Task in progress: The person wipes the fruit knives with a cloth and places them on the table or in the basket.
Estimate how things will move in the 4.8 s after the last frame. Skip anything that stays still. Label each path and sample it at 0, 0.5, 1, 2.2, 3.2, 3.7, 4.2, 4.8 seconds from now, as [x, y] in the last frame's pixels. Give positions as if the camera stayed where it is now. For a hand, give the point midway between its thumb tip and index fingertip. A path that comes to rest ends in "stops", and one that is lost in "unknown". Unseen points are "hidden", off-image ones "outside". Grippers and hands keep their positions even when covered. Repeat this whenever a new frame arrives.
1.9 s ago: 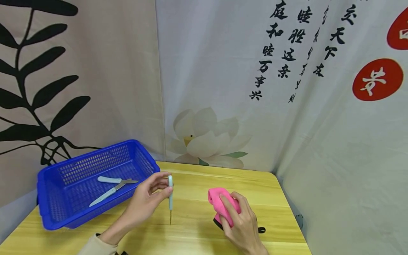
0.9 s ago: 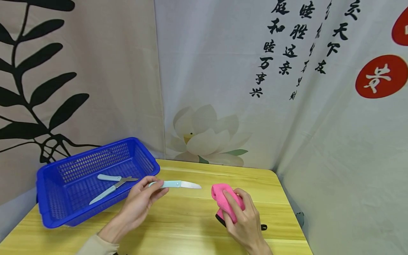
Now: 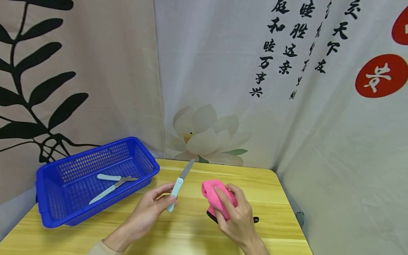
fruit knife with light blue handle: [180, 183] [190, 192] [190, 196] [189, 193] [190, 196] [189, 200] [187, 196] [189, 199]
pink cloth with black trim: [219, 198] [201, 198] [206, 192] [206, 194] [210, 189] [225, 180] [207, 195] [202, 199]
left hand: [172, 190] [184, 198] [185, 202] [185, 199] [185, 203] [184, 206] [184, 202] [186, 205]
right hand: [212, 196] [193, 198] [199, 191] [202, 195] [203, 188] [218, 180] [200, 196] [197, 200]

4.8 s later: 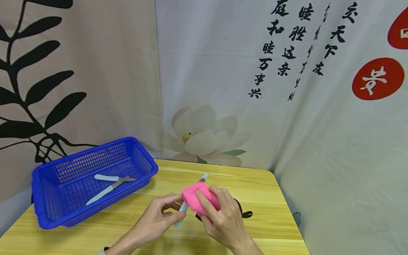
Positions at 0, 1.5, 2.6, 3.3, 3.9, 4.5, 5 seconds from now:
fruit knife with light blue handle: [189, 199] [187, 199] [191, 202] [183, 193] [180, 190] [180, 194] [186, 195]
pink cloth with black trim: [202, 199] [199, 202] [216, 187] [224, 185] [216, 193] [202, 199] [208, 195]
left hand: [185, 205] [183, 205] [184, 208] [179, 199] [172, 193] [172, 198] [173, 199]
right hand: [197, 200] [193, 204] [209, 187] [217, 186] [209, 193] [196, 199] [200, 196]

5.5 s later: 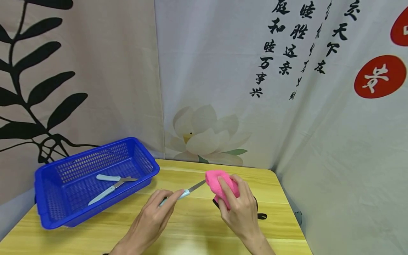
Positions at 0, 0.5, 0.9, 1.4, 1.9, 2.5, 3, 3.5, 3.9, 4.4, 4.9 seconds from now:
pink cloth with black trim: [222, 187] [212, 193] [205, 195] [217, 186] [224, 184] [204, 194] [218, 185] [222, 184] [203, 195] [208, 192] [222, 181]
right hand: [215, 187] [204, 194] [198, 196] [210, 187] [216, 185] [197, 194] [212, 186] [214, 185] [196, 196] [201, 192] [215, 182]

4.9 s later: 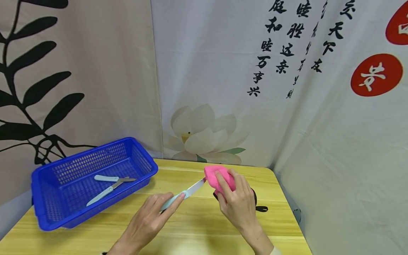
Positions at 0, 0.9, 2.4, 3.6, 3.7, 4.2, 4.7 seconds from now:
pink cloth with black trim: [221, 181] [201, 195] [212, 190] [219, 186] [220, 184] [218, 186] [202, 197]
right hand: [214, 182] [194, 197] [206, 192] [212, 187] [214, 185] [210, 187] [196, 197]

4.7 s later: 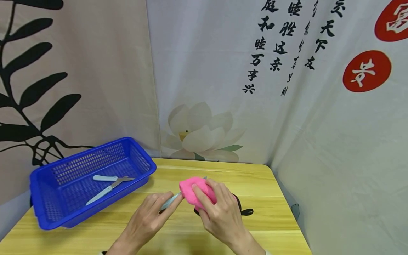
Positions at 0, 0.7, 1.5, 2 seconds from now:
fruit knife with light blue handle: [180, 194] [174, 193] [115, 155] [100, 151]
pink cloth with black trim: [199, 193] [215, 180] [225, 185] [229, 186]
left hand: [172, 201] [162, 199] [109, 160] [94, 152]
right hand: [192, 194] [208, 182] [218, 187] [222, 188]

